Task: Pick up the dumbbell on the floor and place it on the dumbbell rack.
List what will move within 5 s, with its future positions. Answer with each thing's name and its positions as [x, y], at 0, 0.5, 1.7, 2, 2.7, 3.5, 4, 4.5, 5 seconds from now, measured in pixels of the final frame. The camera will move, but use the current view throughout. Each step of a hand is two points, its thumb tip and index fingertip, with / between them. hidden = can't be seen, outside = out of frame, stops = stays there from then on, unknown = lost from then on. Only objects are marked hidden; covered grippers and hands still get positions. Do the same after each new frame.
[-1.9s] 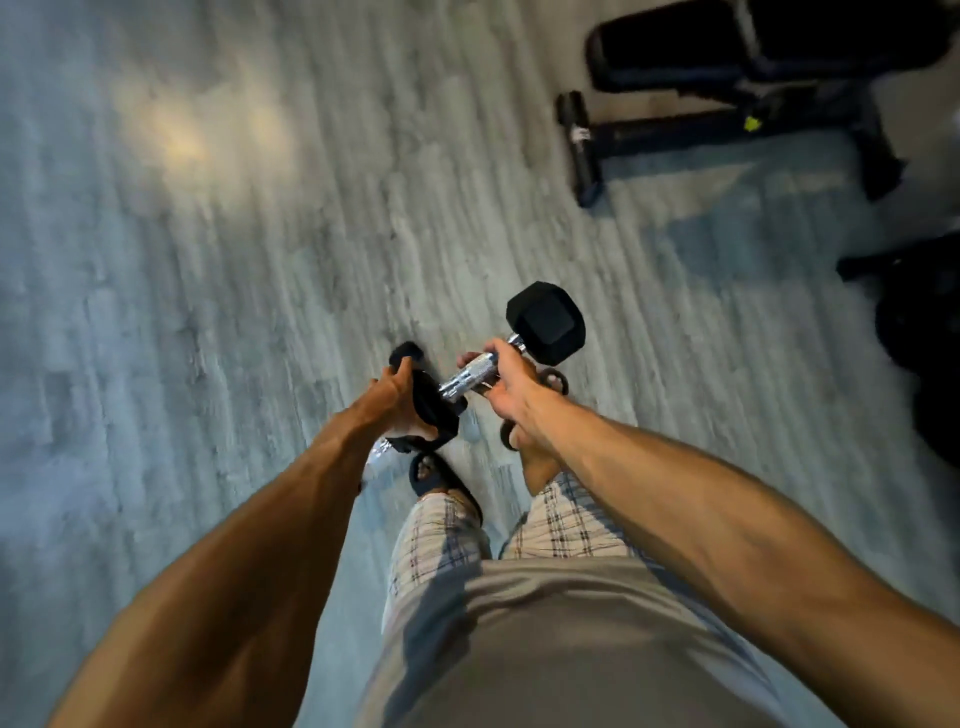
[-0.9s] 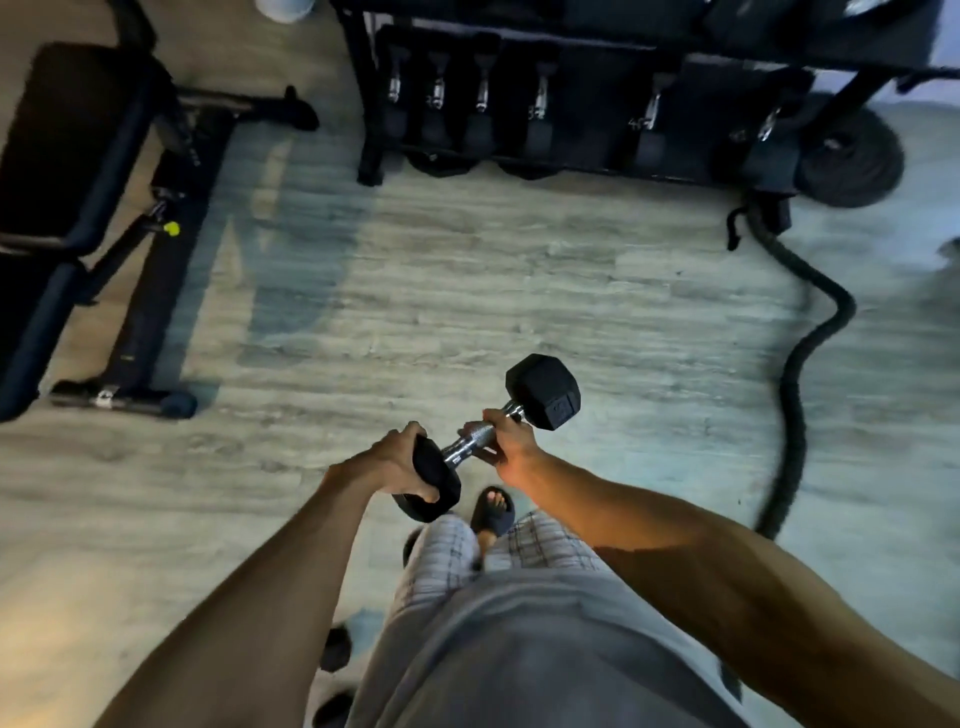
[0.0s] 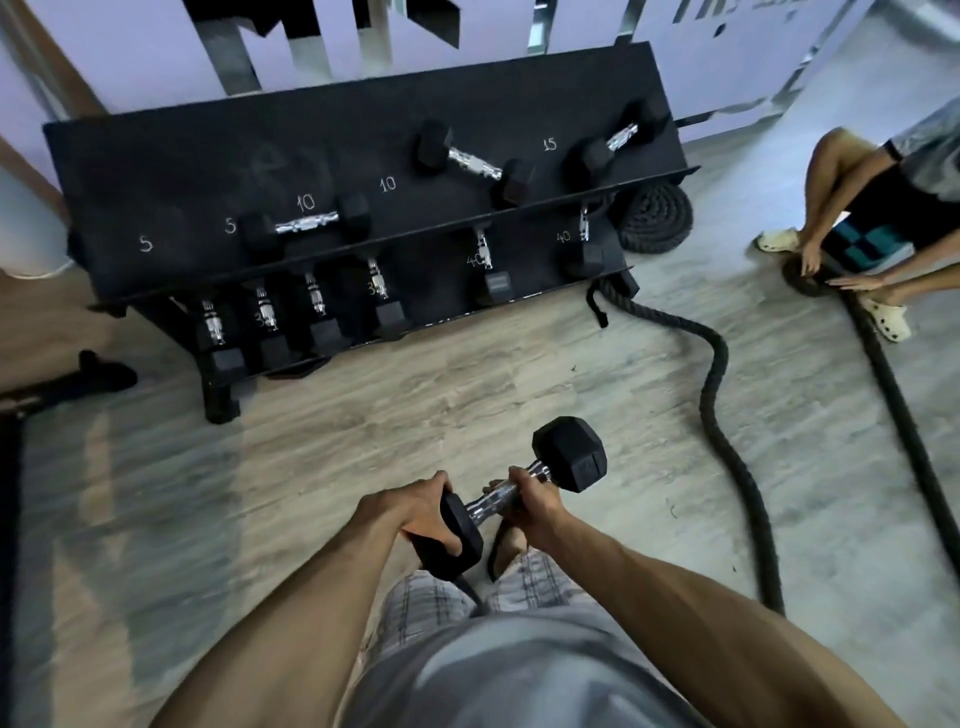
medium black hex dumbbell: [504, 495] [499, 371] [488, 141] [520, 119] [518, 129] [522, 128] [522, 128] hidden hidden
left hand: [463, 550]/[450, 496] [471, 394]/[454, 371] [472, 136]/[458, 150] [508, 112]/[487, 128] [493, 131]/[485, 118] [522, 115]/[520, 115] [537, 205]/[535, 208] [546, 365]/[551, 366] [486, 602]/[496, 601]
right hand: [507, 474]/[506, 482] [501, 354]/[501, 358] [495, 127]/[486, 136] [521, 112]/[512, 122] [525, 119]/[519, 136] [539, 133]/[540, 147] [566, 252]/[561, 265] [522, 435]/[513, 436] [393, 643]/[392, 632]

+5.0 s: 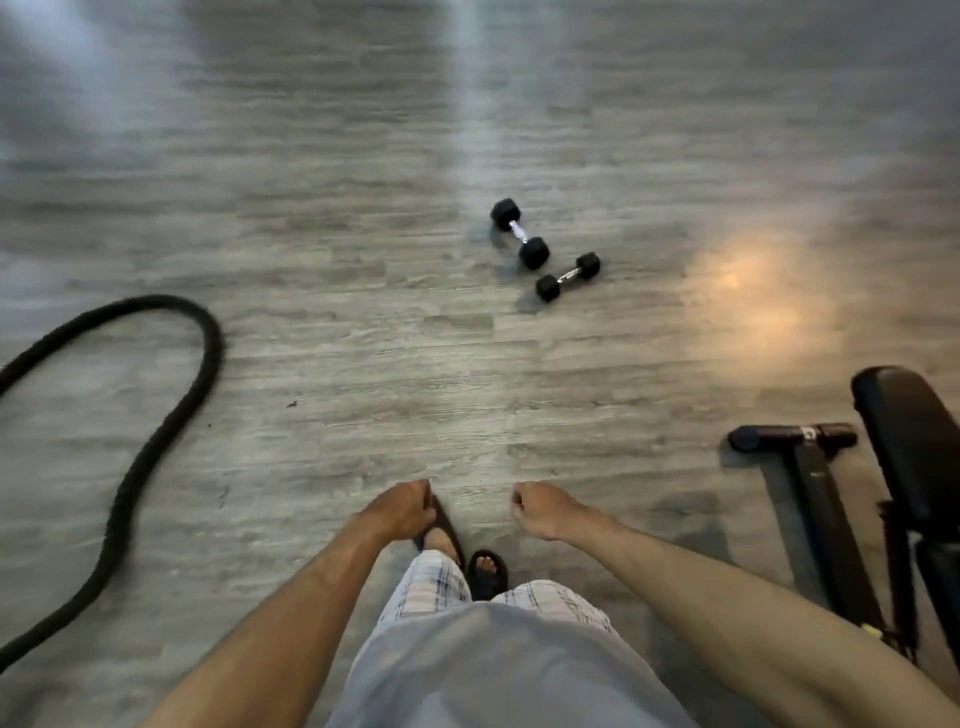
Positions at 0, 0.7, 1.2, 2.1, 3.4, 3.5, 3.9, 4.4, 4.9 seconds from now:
small black hex dumbbell: [569, 276] [569, 276] [569, 276] [569, 276] [624, 235] [630, 223] [620, 221] [594, 315] [545, 439]
left hand: [431, 508]/[423, 504] [491, 285]/[488, 289] [529, 211]/[524, 216] [550, 257]/[549, 259] [598, 208]/[612, 222] [602, 194]/[612, 211] [604, 175]/[608, 193] [605, 252]/[613, 291] [584, 384]/[583, 419]
right hand: [518, 507]/[518, 515] [554, 301]/[553, 314] [570, 229]/[569, 242] [573, 260]/[574, 256] [633, 242]/[630, 234] [638, 233]/[636, 225] [629, 239]/[627, 235] [597, 331]/[599, 313] [542, 465]/[546, 452]

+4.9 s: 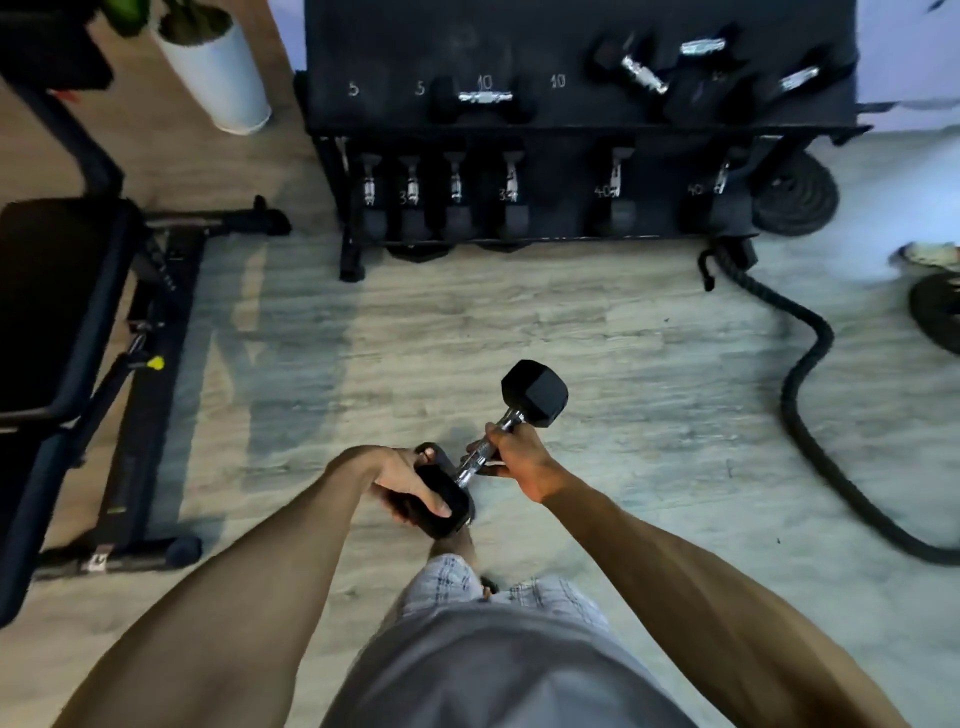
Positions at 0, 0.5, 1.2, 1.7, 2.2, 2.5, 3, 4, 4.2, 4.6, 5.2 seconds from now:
small black hex dumbbell: [486, 449] [501, 296] [561, 136] [577, 62] [576, 22] [565, 17] [553, 26] [558, 19] [558, 19] hidden hidden
left hand: [446, 508]/[439, 482] [461, 329]/[455, 326] [542, 153]/[525, 171] [562, 84]/[547, 105] [560, 28]/[543, 52] [545, 23]/[531, 39] [525, 39]/[515, 41] [610, 92]/[607, 99] [628, 127]/[623, 135] [672, 230]/[672, 236] [683, 448]/[686, 455]
right hand: [488, 424]/[486, 434] [506, 285]/[500, 294] [561, 125]/[560, 132] [579, 51]/[577, 64] [578, 15]/[573, 31] [569, 13]/[560, 28] [560, 25]/[550, 29] [644, 123]/[639, 131] [659, 167]/[653, 175] [667, 286]/[656, 292] [628, 489]/[620, 487]

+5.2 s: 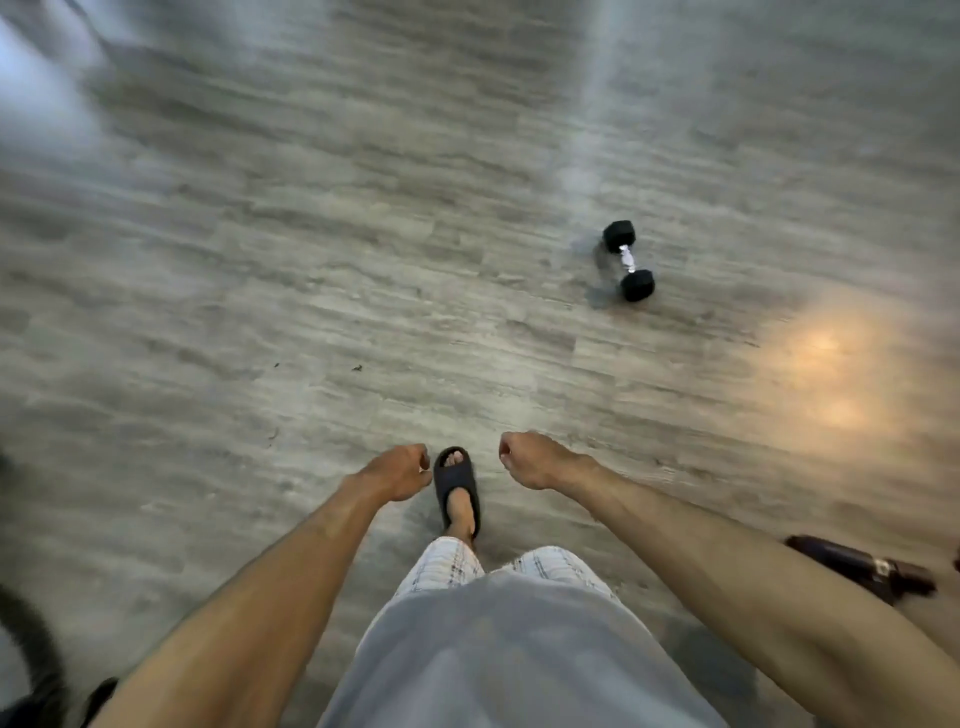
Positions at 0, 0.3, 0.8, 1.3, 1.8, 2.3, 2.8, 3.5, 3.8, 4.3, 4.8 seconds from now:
large black hex dumbbell: [627, 260] [627, 260] [627, 260] [627, 260] [627, 260] [627, 260] [628, 258] [636, 225] [660, 163] [690, 74] [674, 125]
left hand: [437, 463]/[427, 457] [499, 364]/[493, 361] [573, 256]/[565, 258] [656, 195]/[646, 198] [660, 189]/[657, 195] [636, 224]/[636, 227] [631, 250]/[629, 250] [637, 214]/[638, 212] [655, 155]/[659, 151] [685, 66]/[690, 57] [661, 122]/[669, 112]
right hand: [512, 447]/[511, 452] [574, 364]/[569, 372] [636, 277]/[630, 285] [693, 216]/[686, 225] [683, 216]/[679, 225] [650, 242]/[652, 249] [629, 268]/[629, 271] [644, 235]/[641, 237] [672, 170]/[668, 172] [713, 85]/[708, 81] [696, 127]/[680, 125]

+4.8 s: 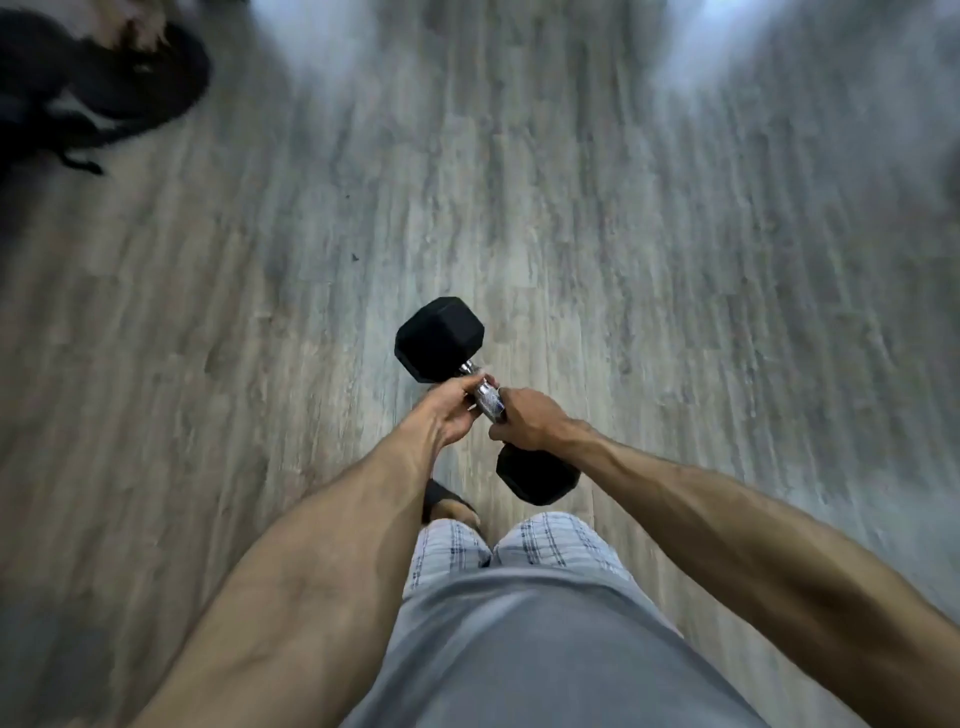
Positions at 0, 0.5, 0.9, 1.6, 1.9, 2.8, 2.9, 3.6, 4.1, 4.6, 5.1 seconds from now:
large black hex dumbbell: [486, 398] [316, 339] [220, 268] [55, 156] outside outside outside outside outside outside outside
left hand: [477, 374]/[479, 374] [301, 321]/[302, 321] [201, 256]/[196, 250] [29, 144]/[26, 137] outside outside outside outside outside outside outside
right hand: [490, 429]/[498, 411] [338, 359]/[342, 340] [242, 277]/[243, 265] [64, 149]/[67, 149] outside outside outside outside outside outside outside

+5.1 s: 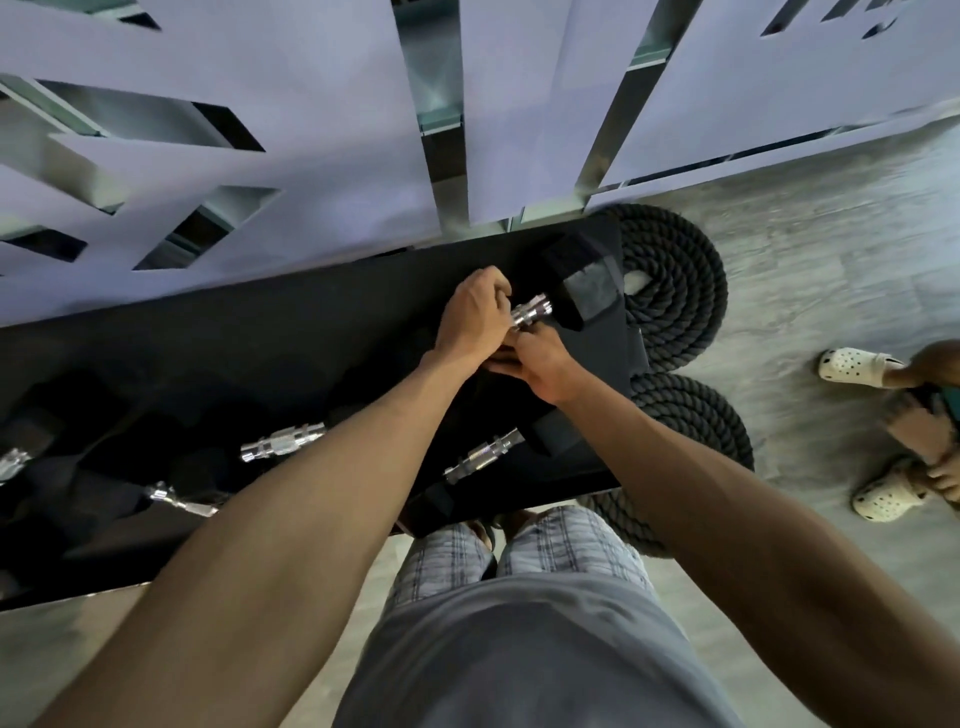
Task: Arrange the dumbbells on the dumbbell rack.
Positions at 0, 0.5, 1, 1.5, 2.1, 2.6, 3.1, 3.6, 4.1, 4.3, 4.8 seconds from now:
large black hex dumbbell: [507, 323] [503, 323] [501, 324] [503, 325] [510, 339] [576, 405] [599, 403] stops
large black hex dumbbell: [485, 455] [485, 455] [491, 442] [456, 466] [390, 465] [394, 462] [420, 457] [483, 430] [486, 420] stops
left hand: [501, 294]/[504, 295] [509, 433]/[498, 433] [537, 455]/[508, 429] [504, 473]/[486, 443] [401, 470]/[401, 452] [411, 466]/[402, 443] [446, 462]/[436, 435] [505, 401]/[498, 405] [512, 384]/[501, 387] [505, 385]/[501, 393] [492, 388]/[489, 391]
right hand: [493, 335]/[487, 332] [496, 322]/[500, 324] [499, 310]/[504, 315] [499, 309]/[498, 313] [503, 326]/[509, 330] [553, 381]/[556, 393] [578, 378]/[580, 393] [572, 376]/[578, 388] [577, 381]/[602, 374] [594, 387]/[612, 382] [470, 439]/[483, 422]

